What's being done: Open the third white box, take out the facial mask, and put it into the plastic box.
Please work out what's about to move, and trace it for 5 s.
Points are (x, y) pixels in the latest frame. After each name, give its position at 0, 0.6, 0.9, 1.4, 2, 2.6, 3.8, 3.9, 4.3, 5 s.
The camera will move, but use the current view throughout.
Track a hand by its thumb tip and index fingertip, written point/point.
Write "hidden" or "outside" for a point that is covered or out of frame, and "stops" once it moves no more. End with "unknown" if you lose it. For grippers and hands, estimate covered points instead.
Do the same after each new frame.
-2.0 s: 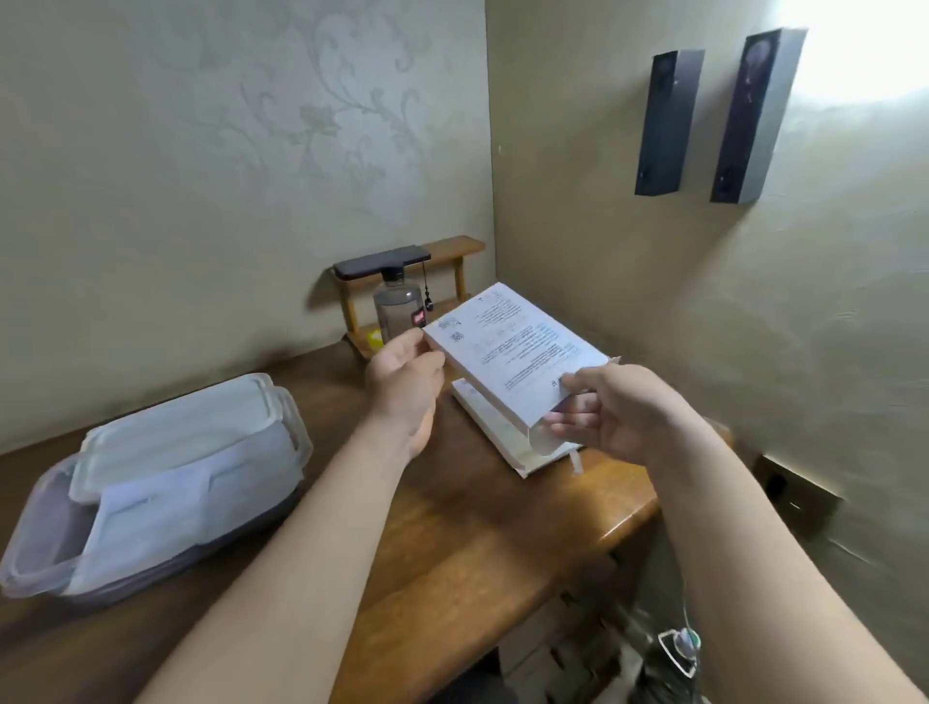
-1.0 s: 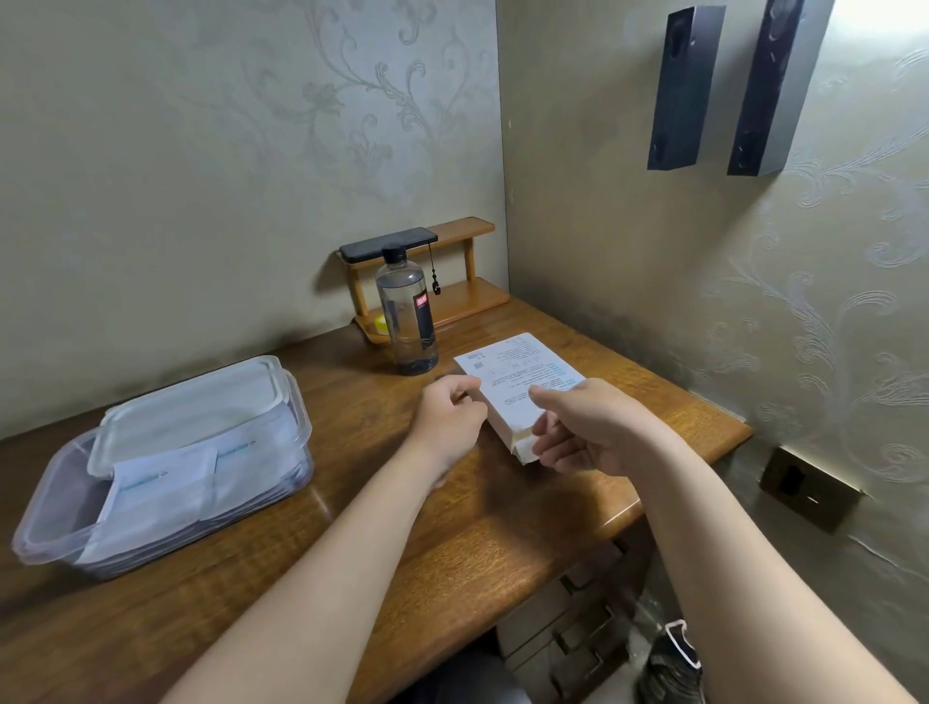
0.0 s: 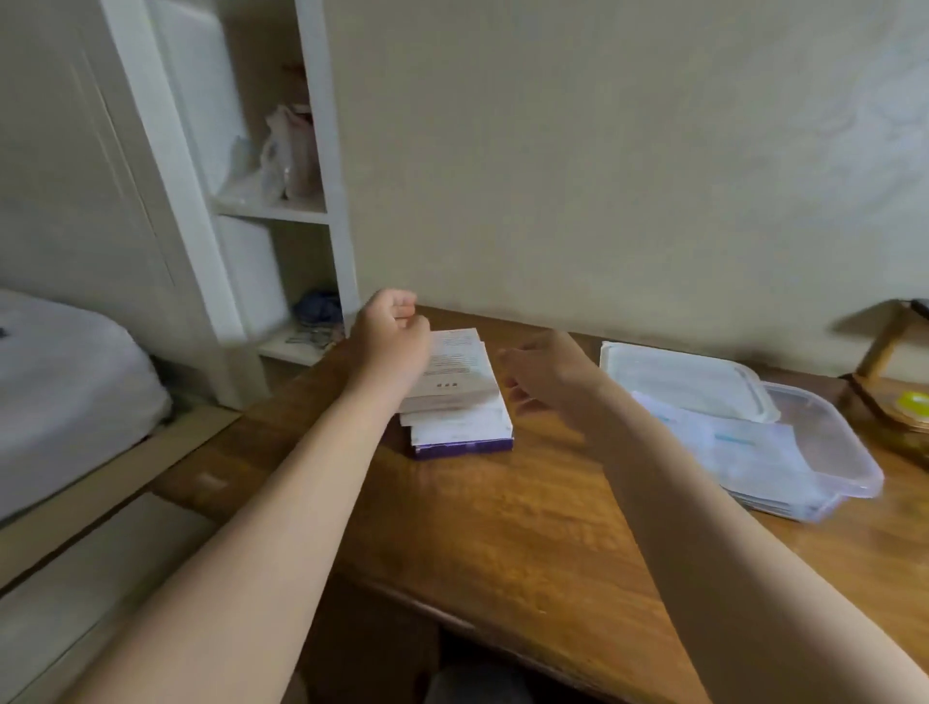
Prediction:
white facial mask box: (453, 367) (443, 363) (460, 340) (618, 323) (694, 318) (679, 307) (667, 304) (674, 299) (680, 289) (696, 319)
left hand: (415, 318)/(416, 296) (401, 380)/(409, 381) (428, 359)/(419, 355) (621, 350)/(612, 323) (693, 346)/(684, 323) (682, 333)/(670, 310) (674, 327)/(665, 304) (684, 328)/(670, 304) (689, 323)/(678, 300) (677, 316)/(684, 316)
right hand: (502, 360)/(504, 380) (488, 383)/(489, 387) (508, 376)/(506, 365) (682, 358)/(669, 340) (724, 353)/(710, 353) (712, 354)/(696, 346) (753, 315)/(757, 331) (729, 325)/(735, 341) (733, 340)/(734, 327) (748, 328)/(748, 328)

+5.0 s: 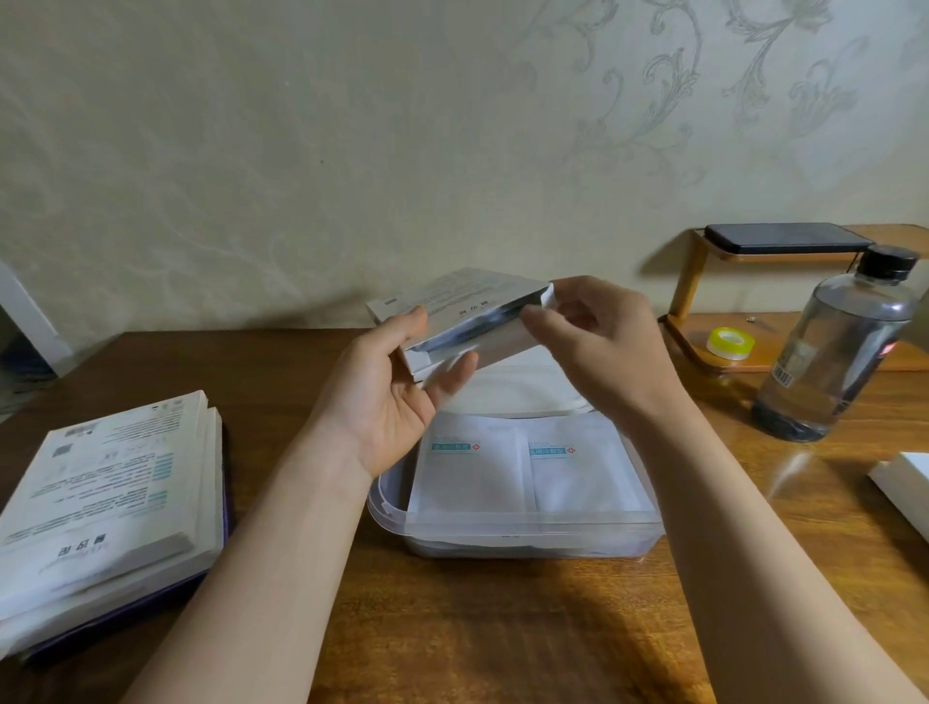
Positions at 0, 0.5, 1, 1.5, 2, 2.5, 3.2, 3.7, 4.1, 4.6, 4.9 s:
white facial mask box: (462, 309) (481, 328) (437, 300) (422, 301) (439, 306) (453, 288) (421, 306) (415, 310) (402, 316) (396, 321) (367, 323)
white facial mask sachet: hidden hidden hidden hidden hidden hidden (502, 335) (498, 340) (501, 331) (489, 338) (541, 284)
left hand: (432, 312)/(452, 305) (443, 317)/(467, 317) (422, 321)/(471, 336) (422, 311)/(461, 324) (453, 329)/(460, 297) (472, 329)/(474, 285) (484, 322)/(468, 300) (475, 330)/(454, 309) (460, 329)/(442, 314) (446, 337)/(428, 320) (420, 330)/(403, 312)
right hand: (528, 311)/(530, 310) (561, 286)/(574, 299) (425, 365)/(429, 368) (415, 365)/(425, 372) (517, 341)/(489, 344) (525, 323)/(534, 320) (495, 300)/(522, 340) (499, 306)/(503, 330) (534, 315)/(517, 336) (534, 332)/(512, 302) (586, 275)/(585, 264)

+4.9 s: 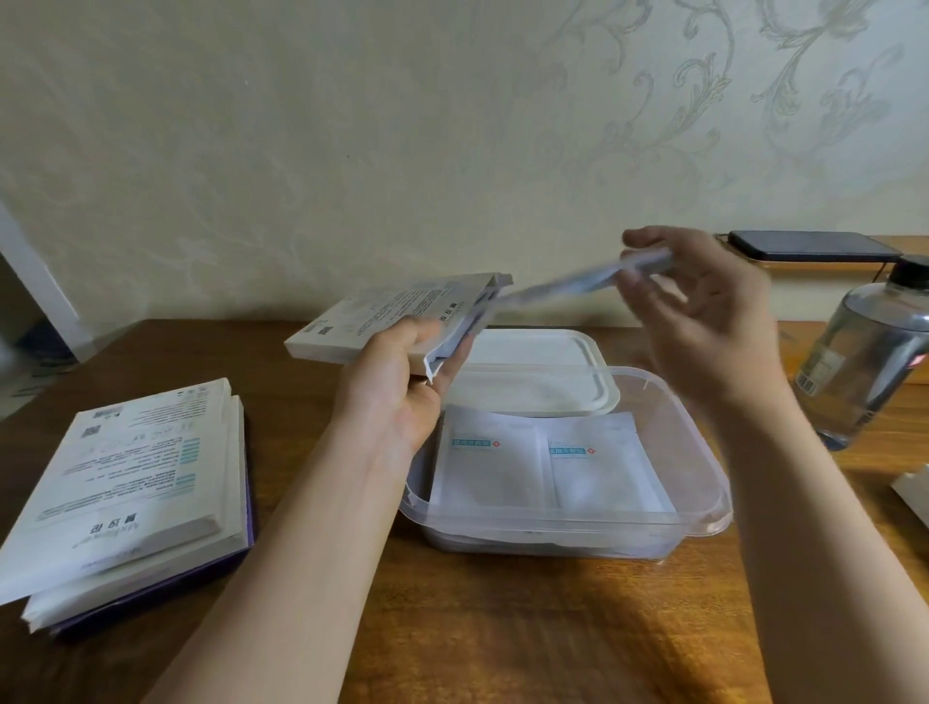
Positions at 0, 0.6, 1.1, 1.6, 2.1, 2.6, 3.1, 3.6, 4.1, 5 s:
white facial mask box: (395, 316) (369, 312) (388, 312) (389, 311) (390, 311) (390, 312) (391, 312) (401, 310) (452, 301) (450, 311)
white facial mask sachet: (578, 282) (530, 406) (596, 446) (598, 481) stops
left hand: (447, 325)/(429, 307) (428, 323)/(395, 303) (451, 331)/(417, 308) (451, 333)/(422, 314) (451, 332)/(417, 312) (452, 332)/(421, 312) (452, 333)/(423, 312) (457, 332)/(433, 307) (493, 332)/(475, 299) (486, 319)/(458, 297)
right hand: (619, 274)/(619, 263) (566, 349)/(553, 351) (606, 390)/(589, 353) (562, 509)/(550, 440) (565, 506)/(571, 459) (486, 509)/(464, 423) (497, 503)/(492, 411) (528, 421)/(544, 373) (523, 327)/(524, 346) (539, 316)/(537, 322)

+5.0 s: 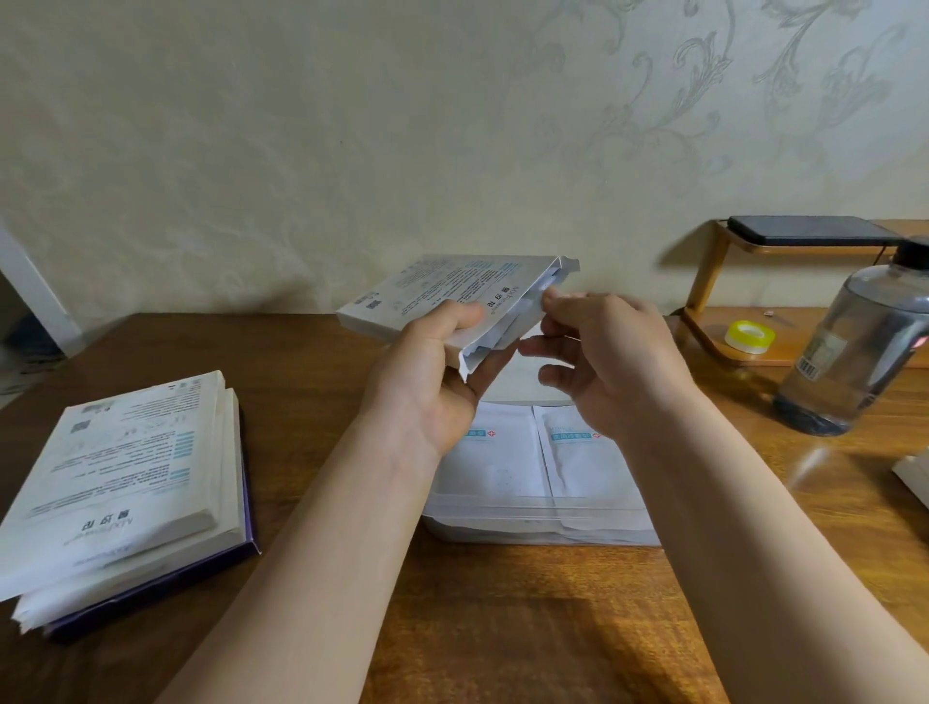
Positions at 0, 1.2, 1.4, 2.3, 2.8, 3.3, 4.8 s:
white facial mask box: (450, 298) (353, 286) (353, 291) (371, 296) (374, 296) (376, 293) (413, 288)
white facial mask sachet: (520, 316) (578, 298) (532, 392) (494, 450) (480, 456) stops
left hand: (487, 306)/(459, 283) (414, 301)/(392, 285) (412, 304)/(378, 283) (433, 314)/(401, 295) (438, 317)/(409, 295) (442, 317)/(411, 292) (466, 317)/(454, 298)
right hand: (542, 301)/(540, 308) (607, 288)/(615, 267) (561, 357)/(551, 339) (515, 477)/(495, 387) (472, 496)/(453, 409) (470, 507)/(452, 411) (568, 305)/(553, 308)

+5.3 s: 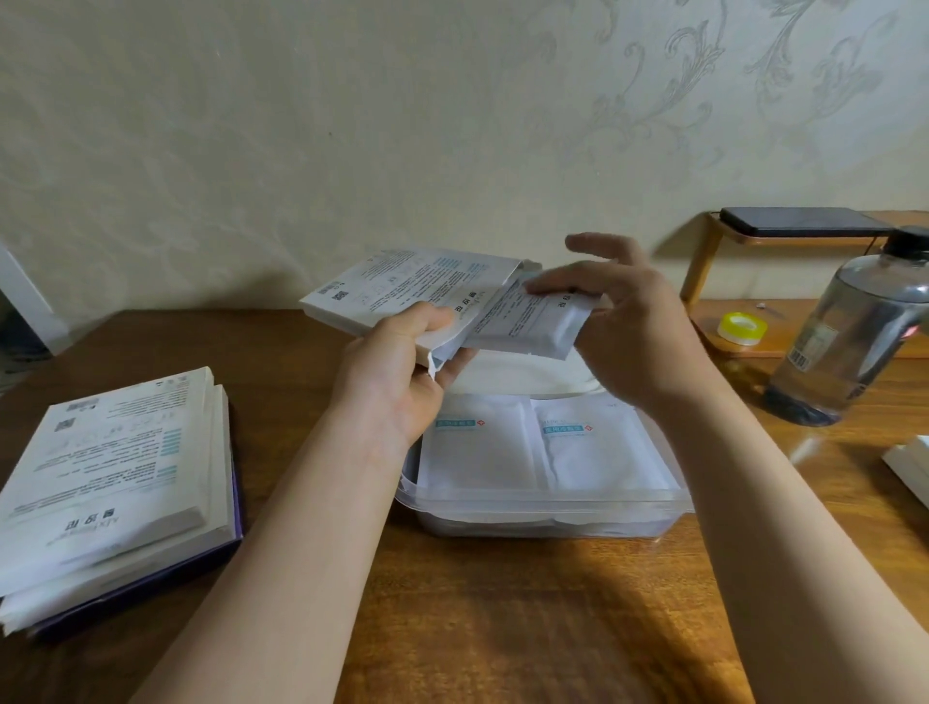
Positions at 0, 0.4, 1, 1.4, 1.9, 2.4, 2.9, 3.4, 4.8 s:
white facial mask box: (412, 290) (389, 276) (388, 269) (389, 269) (388, 270) (389, 268) (389, 270) (394, 268) (423, 268)
white facial mask sachet: (528, 316) (592, 255) (592, 417) (586, 455) (593, 454) stops
left hand: (460, 317)/(442, 293) (452, 321)/(435, 289) (447, 323)/(424, 283) (451, 321)/(427, 284) (450, 323)/(427, 282) (451, 324)/(424, 280) (452, 322)/(426, 282) (454, 324)/(430, 280) (473, 311)/(453, 275)
right hand: (557, 315)/(530, 266) (622, 264)/(630, 258) (597, 378)/(571, 335) (532, 430)/(510, 367) (555, 489)/(550, 429) (572, 487)/(554, 426) (530, 507)/(500, 415) (437, 488)/(419, 417) (505, 322)/(507, 324)

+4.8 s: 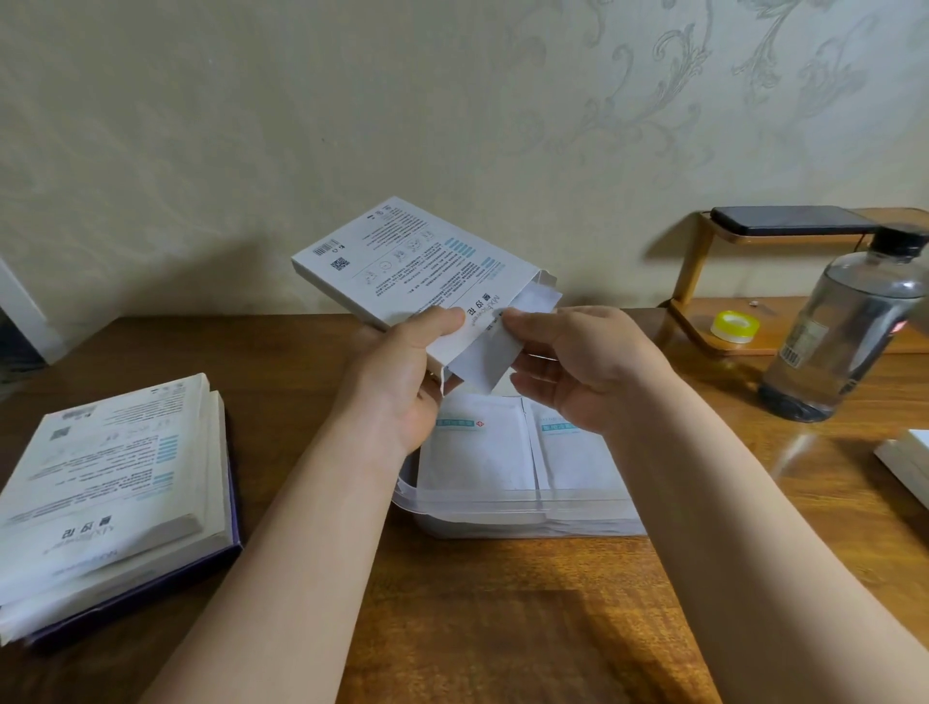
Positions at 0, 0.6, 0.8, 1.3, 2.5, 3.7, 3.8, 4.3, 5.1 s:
white facial mask box: (417, 271) (377, 279) (389, 283) (318, 276) (350, 276) (355, 272) (357, 272) (418, 246) (413, 283)
white facial mask sachet: (504, 337) (521, 308) (526, 310) (539, 333) (472, 441) stops
white facial mask sachet: hidden hidden hidden hidden hidden hidden hidden (506, 317) (524, 316)
left hand: (467, 314)/(447, 278) (435, 314)/(416, 289) (437, 315)/(417, 292) (399, 308)/(372, 286) (423, 319)/(392, 282) (429, 322)/(397, 286) (429, 322)/(401, 284) (470, 303)/(444, 257) (454, 318)/(431, 283)
right hand: (499, 323)/(501, 325) (569, 278)/(543, 275) (555, 306)/(552, 232) (557, 305)/(553, 301) (457, 482)/(441, 405) (444, 486)/(424, 419) (444, 487)/(424, 419) (505, 290)/(494, 320) (539, 316)/(544, 241)

